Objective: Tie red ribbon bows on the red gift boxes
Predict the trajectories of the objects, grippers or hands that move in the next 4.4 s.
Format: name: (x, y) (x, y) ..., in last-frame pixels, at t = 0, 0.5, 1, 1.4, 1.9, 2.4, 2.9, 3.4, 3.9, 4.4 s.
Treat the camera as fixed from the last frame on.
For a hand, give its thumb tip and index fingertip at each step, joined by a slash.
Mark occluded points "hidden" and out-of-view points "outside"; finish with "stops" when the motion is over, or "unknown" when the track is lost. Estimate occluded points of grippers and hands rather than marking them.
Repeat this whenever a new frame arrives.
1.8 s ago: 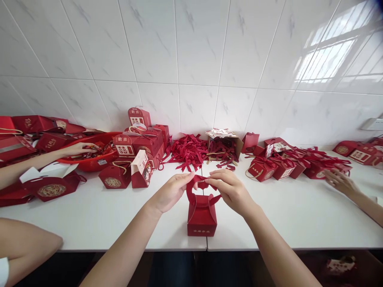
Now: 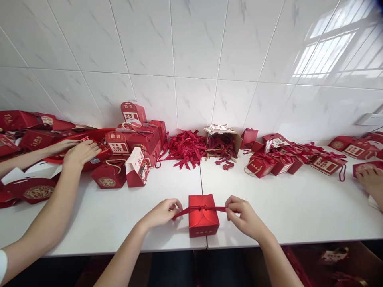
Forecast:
square red gift box: (203, 215) (207, 227) (203, 225) (200, 225) (201, 222) (205, 221) (250, 170) (251, 166) (259, 161) (260, 157)
red satin ribbon: (202, 208) (204, 214) (205, 214) (202, 218) (200, 214) (205, 215) (252, 162) (254, 158) (261, 153) (261, 150)
left hand: (183, 211)/(183, 214) (199, 214)/(205, 218) (197, 218)/(204, 225) (199, 218)/(206, 224) (188, 211)/(190, 215) (190, 213)/(189, 215) (184, 212)/(182, 202) (185, 213)/(186, 209) stops
right hand: (227, 208)/(230, 221) (213, 211)/(212, 217) (208, 221)/(206, 223) (206, 226)/(207, 223) (215, 210)/(216, 213) (210, 242)/(204, 204) (246, 168)/(253, 162) (249, 164)/(256, 158) (257, 159)/(264, 155) (254, 156)/(279, 156)

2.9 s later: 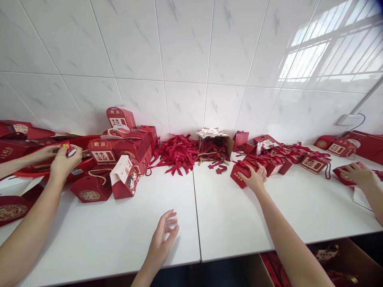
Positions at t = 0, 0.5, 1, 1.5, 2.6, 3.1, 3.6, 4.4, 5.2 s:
square red gift box: (242, 174) (244, 170) (251, 165) (252, 161) stops
red satin ribbon: (244, 167) (246, 162) (252, 157) stops
red and white cartoon gift box: (124, 178) (124, 178) (124, 178) (124, 178) (124, 178) (124, 178) (124, 178) (126, 176) (198, 228)
red satin ribbon: hidden hidden hidden hidden (178, 172) (176, 221) (181, 221) (137, 208) (137, 208)
red satin ribbon: hidden hidden hidden hidden (177, 170) (185, 211) (181, 222) (129, 218) (129, 218)
left hand: (175, 224)/(174, 212) (177, 225)/(178, 220) (178, 224)/(178, 222) (177, 223)/(178, 221) (184, 190)/(181, 182) (181, 270)/(184, 247) unknown
right hand: (238, 172)/(245, 166) (242, 167)/(248, 161) (249, 162)/(256, 157) (247, 159)/(270, 158) (228, 201)/(226, 194) (191, 237)/(179, 230) (253, 204)/(238, 195) (254, 214)/(247, 206) (202, 220)/(207, 222)

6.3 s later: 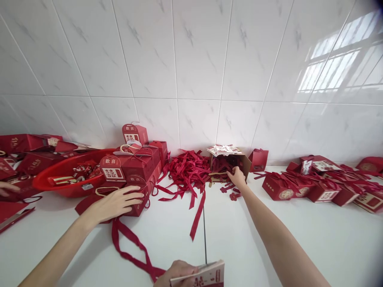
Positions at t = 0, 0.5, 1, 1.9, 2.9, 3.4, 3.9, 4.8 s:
red and white cartoon gift box: (202, 277) (203, 274) outside outside outside outside outside outside
gold handle strap: hidden hidden (221, 193) (231, 218) outside outside outside outside
left hand: (132, 193)/(140, 189) (115, 206)/(130, 200) (193, 275)/(192, 274) (193, 269)/(191, 267) (203, 281)/(203, 273) outside/(202, 275) outside/(205, 281) outside/(206, 284)
right hand: (229, 171)/(232, 168) (228, 172)/(230, 169) (230, 183)/(230, 182) (243, 231)/(240, 230) outside (218, 284)/outside outside (216, 286)/outside

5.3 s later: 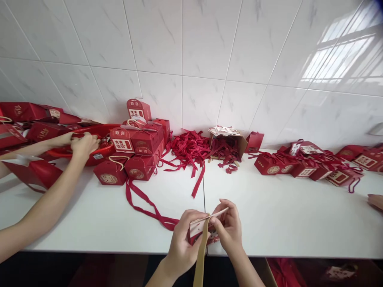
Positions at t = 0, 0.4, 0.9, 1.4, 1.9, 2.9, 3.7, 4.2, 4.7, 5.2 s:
red and white cartoon gift box: (206, 227) (208, 235) (203, 271) (213, 271) (211, 243) (206, 257) (210, 242) stops
gold handle strap: (202, 251) (194, 244) (217, 281) (226, 283) (212, 243) (199, 232) (211, 247) (207, 242) (204, 244) (201, 240)
left hand: (206, 230)/(206, 214) (182, 242)/(198, 233) (210, 253)/(214, 257) (210, 256)/(217, 271) (190, 261)/(197, 263) (207, 233)/(206, 229) (204, 240)/(210, 237) (200, 235)/(201, 213) (202, 240)/(201, 215) (204, 233)/(201, 220)
right hand: (213, 215)/(220, 201) (215, 239)/(222, 223) (216, 260)/(217, 233) (219, 270)/(209, 237) (220, 217)/(227, 216) (210, 240)/(220, 237) (217, 236)/(225, 234) (213, 236)/(222, 237) (214, 239)/(225, 242) (209, 237)/(208, 235)

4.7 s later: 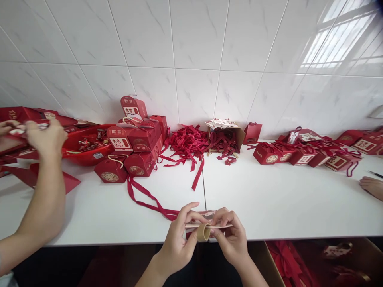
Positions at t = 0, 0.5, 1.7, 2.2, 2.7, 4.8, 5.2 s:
red and white cartoon gift box: (205, 226) (205, 227) hidden (270, 138) stops
red satin ribbon: (151, 197) (151, 197) (155, 201) (160, 208) (184, 226) hidden (274, 242)
red satin ribbon: (142, 204) (142, 204) (146, 205) (150, 202) (151, 216) (163, 191) (163, 191)
red gift box with rounded flaps: (140, 164) (140, 164) (140, 164) (140, 164) (140, 164) (140, 169) (189, 202)
left hand: (201, 228)/(199, 206) (203, 223)/(199, 211) (180, 221)/(180, 210) (183, 220)/(183, 219) (186, 227)/(188, 224) (149, 170)/(140, 167) (181, 213)/(180, 192)
right hand: (212, 227)/(223, 229) (207, 225)/(207, 224) unknown

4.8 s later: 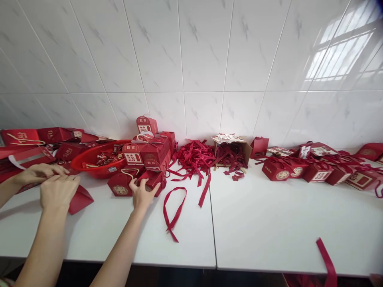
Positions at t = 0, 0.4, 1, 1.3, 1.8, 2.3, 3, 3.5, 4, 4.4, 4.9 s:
red satin ribbon: hidden (284, 268) (214, 222) (211, 220) (219, 223) (210, 232) (203, 239) (202, 237) (208, 230) (207, 228) (207, 226)
red gift box with rounded flaps: (151, 183) (197, 219) (204, 233) (203, 233) (200, 232) (201, 232) (203, 239) (203, 239) (203, 235) (206, 235) (207, 235)
left hand: (159, 184)/(150, 181) (189, 230)/(188, 208) (204, 222)/(209, 220) (204, 219)/(206, 224) (195, 221)/(197, 206) (182, 218)/(179, 213) (184, 222)/(182, 216) (185, 214)/(185, 222) (189, 219)/(190, 217) (192, 222)/(181, 234) (184, 247)/(186, 261)

